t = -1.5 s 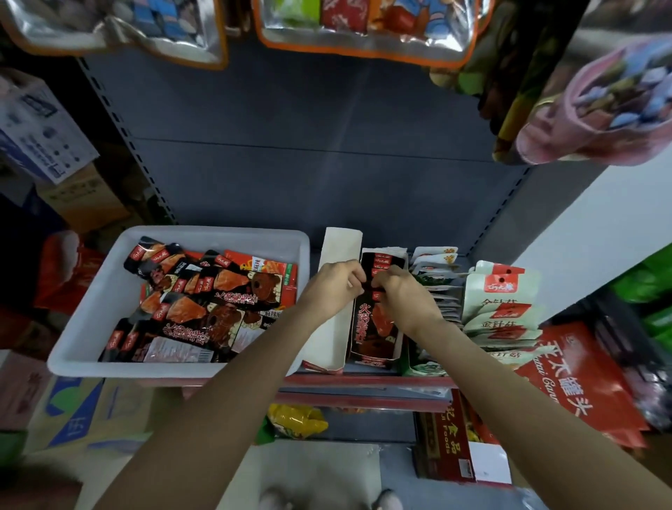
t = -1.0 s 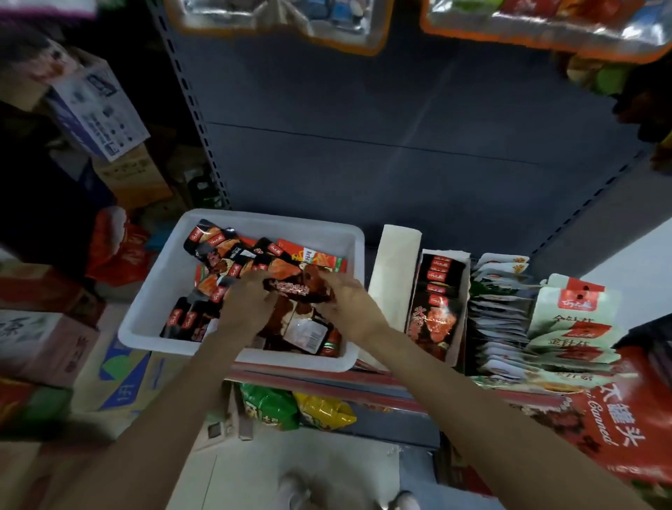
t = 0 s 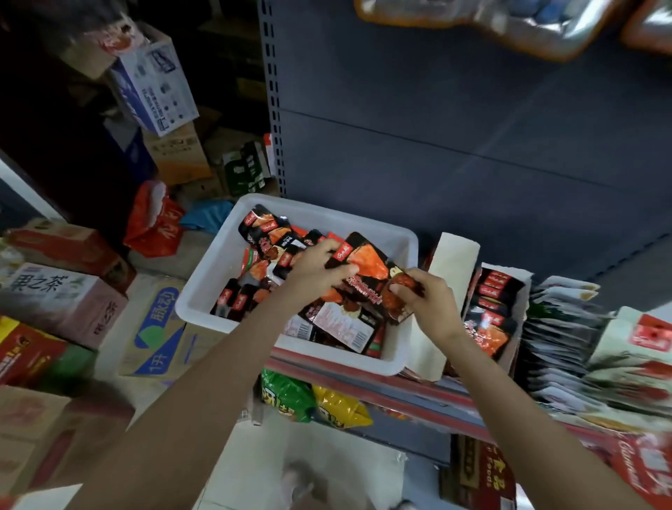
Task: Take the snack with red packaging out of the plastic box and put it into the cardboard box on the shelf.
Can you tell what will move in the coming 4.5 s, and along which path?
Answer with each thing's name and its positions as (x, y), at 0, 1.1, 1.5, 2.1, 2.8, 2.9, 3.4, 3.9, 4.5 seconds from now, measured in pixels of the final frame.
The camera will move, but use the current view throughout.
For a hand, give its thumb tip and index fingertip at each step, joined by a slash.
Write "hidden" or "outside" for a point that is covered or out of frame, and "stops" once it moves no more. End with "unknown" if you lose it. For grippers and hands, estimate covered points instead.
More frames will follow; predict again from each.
black and red snack packet: (370, 276) (491, 349) (488, 356) stops
black and red snack packet: hidden (337, 302) (337, 302) (320, 304) (504, 305) (536, 302) (595, 285) (555, 310) (525, 331)
left hand: (357, 269)/(353, 260) (486, 302)/(496, 301) (395, 283)/(395, 274) (315, 289)/(310, 279) (475, 278)/(467, 259) (487, 273)/(484, 260) (481, 337)/(485, 301) (480, 352)/(484, 337) (474, 342)/(484, 336)
right hand: (391, 285)/(394, 290) (514, 321)/(502, 307) (426, 302)/(421, 283) (340, 325)/(336, 310) (497, 288)/(502, 257) (530, 285)/(538, 267) (591, 274)/(598, 273) (558, 288)/(567, 283) (511, 315)/(518, 315)

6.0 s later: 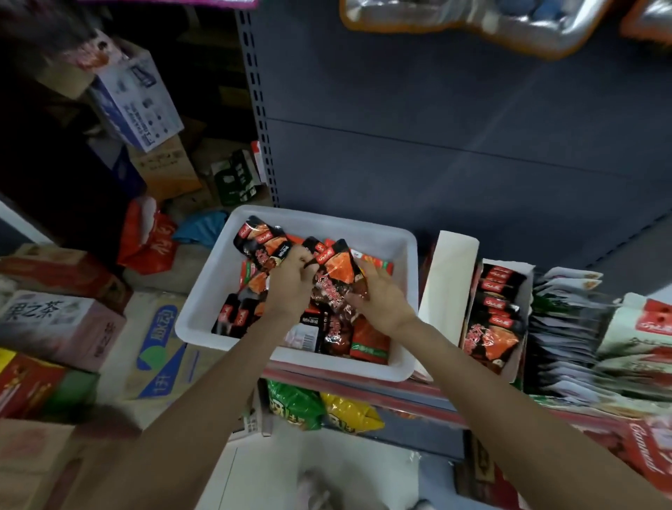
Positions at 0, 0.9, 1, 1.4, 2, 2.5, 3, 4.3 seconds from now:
black and red snack packet: (339, 276) (551, 266) (548, 267) (542, 265) (489, 303) hidden hidden hidden
black and red snack packet: hidden (342, 288) (342, 288) (342, 288) (342, 288) (342, 288) (324, 283) (559, 265)
left hand: (313, 261)/(311, 266) (501, 339)/(495, 292) (500, 337)/(492, 295) (493, 333)/(500, 301) (487, 343)/(496, 305) (327, 292)/(337, 278) (304, 278)/(301, 280) (500, 328)/(493, 281)
right hand: (346, 293)/(353, 256) (601, 254)/(586, 245) (597, 253)/(582, 244) (586, 251)/(572, 243) (510, 308)/(493, 307) (403, 291)/(392, 278) (347, 297)/(355, 262) (579, 257)/(575, 252)

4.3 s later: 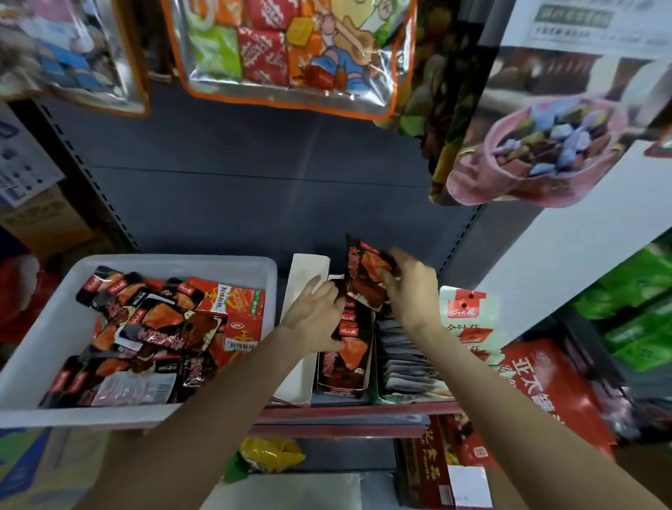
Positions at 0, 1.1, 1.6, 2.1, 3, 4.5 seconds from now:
black and red snack packet: (369, 273) (346, 320) hidden hidden hidden hidden
black and red snack packet: (172, 324) (172, 324) (172, 324) (174, 337) (372, 272) (346, 304)
left hand: (348, 338)/(341, 295) (332, 356)/(335, 321) (189, 338)/(190, 322) (139, 328)/(127, 317) (344, 347)/(345, 292) (320, 352)/(325, 313)
right hand: (383, 264)/(382, 260) (354, 317)/(351, 325) (237, 321)/(230, 308) (173, 355)/(180, 328) (377, 255)/(399, 280) (345, 299)/(339, 289)

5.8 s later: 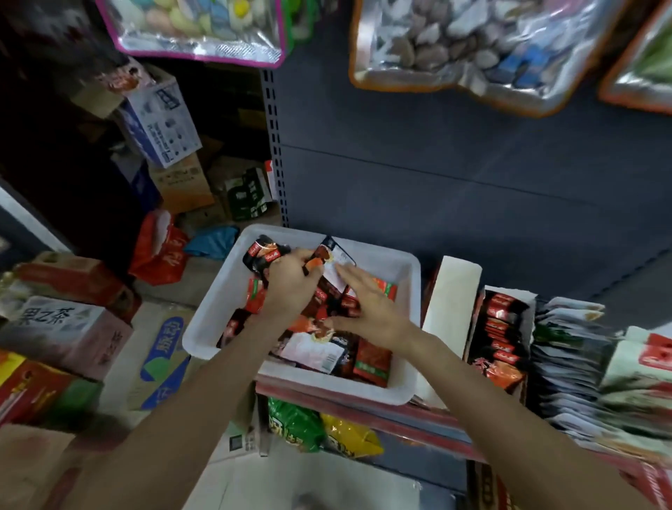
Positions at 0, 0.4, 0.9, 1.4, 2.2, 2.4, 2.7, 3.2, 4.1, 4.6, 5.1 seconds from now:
black and red snack packet: (331, 269) (472, 293) (573, 299) (545, 312) (516, 331) (504, 326) hidden hidden hidden hidden hidden
black and red snack packet: (341, 324) (341, 324) (341, 324) (341, 324) (341, 324) (341, 324) (341, 324) (345, 336) (526, 286) (550, 296) (540, 299)
left hand: (319, 263)/(318, 254) (431, 272)/(445, 284) (524, 376)/(504, 312) (505, 382)/(511, 345) (502, 382)/(501, 336) (500, 379)/(498, 329) (446, 348)/(445, 319) (343, 329)/(333, 332) (458, 302)/(467, 292) (480, 312)/(490, 305) (478, 322)/(499, 314)
right hand: (326, 320)/(336, 261) (493, 282)/(482, 279) (592, 287)/(581, 291) (561, 291)/(549, 283) (516, 335)/(516, 337) (516, 330)/(498, 321) (477, 318)/(464, 303) (365, 341)/(359, 338) (548, 270)/(553, 275) (594, 288)/(598, 291) (578, 300)/(578, 297)

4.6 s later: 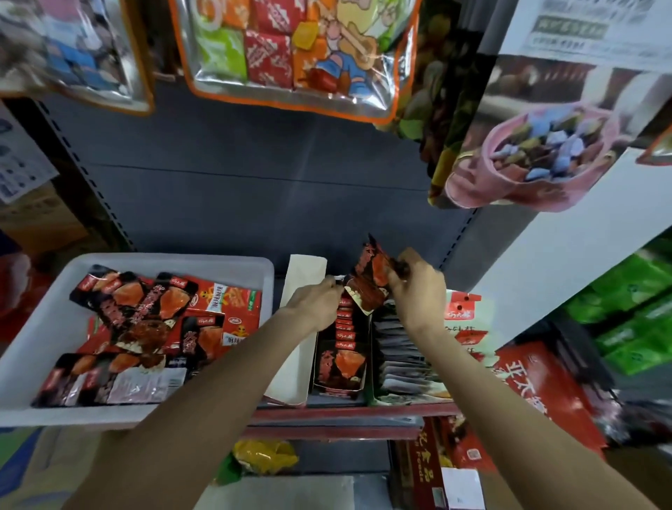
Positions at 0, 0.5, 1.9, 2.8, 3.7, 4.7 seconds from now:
black and red snack packet: (370, 276) (362, 281) (361, 280) (343, 314) hidden hidden
black and red snack packet: (204, 339) (204, 339) (204, 339) (204, 339) (205, 349) (369, 267)
left hand: (323, 303)/(337, 293) (322, 313)/(344, 300) (341, 316)/(341, 310) (328, 376)/(341, 323) (209, 345)/(196, 324) (340, 354)/(337, 291)
right hand: (391, 263)/(396, 265) (383, 276)/(381, 273) (380, 273)/(381, 275) (351, 311)/(345, 304) (217, 358)/(219, 345) (384, 256)/(399, 277)

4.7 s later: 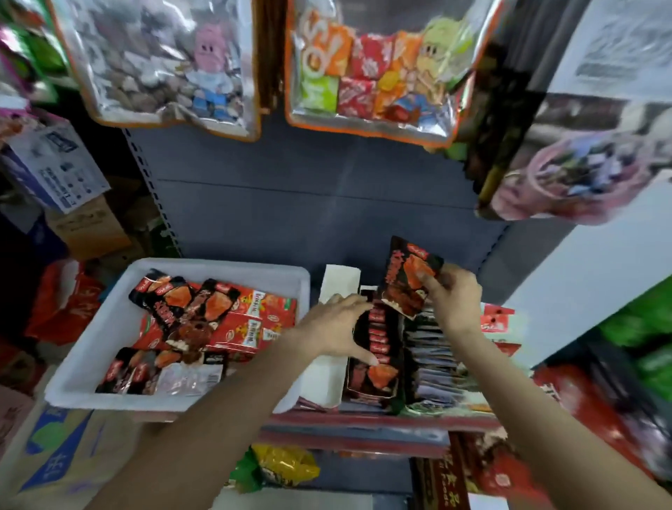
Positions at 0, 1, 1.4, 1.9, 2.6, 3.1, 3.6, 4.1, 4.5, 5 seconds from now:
black and red snack packet: (408, 277) (381, 305) (380, 314) hidden hidden hidden hidden hidden hidden hidden
black and red snack packet: (205, 313) (205, 313) (205, 313) (205, 313) (215, 317) (302, 289) (419, 266) (403, 267) (395, 274) (385, 298)
left hand: (377, 359)/(373, 299) (371, 374)/(380, 325) (367, 377)/(380, 328) (279, 345)/(279, 321) (204, 325)/(188, 324) (284, 302)/(275, 298) (361, 301)/(372, 280) (361, 300)/(373, 282) (361, 303)/(372, 291) (353, 320)/(367, 314)
right hand: (422, 267)/(438, 286) (392, 293)/(393, 295) (395, 311)/(383, 311) (326, 312)/(313, 305) (230, 348)/(237, 325) (318, 274)/(311, 276) (447, 256)/(438, 249) (429, 260)/(418, 255) (424, 265)/(414, 258) (397, 283)/(389, 286)

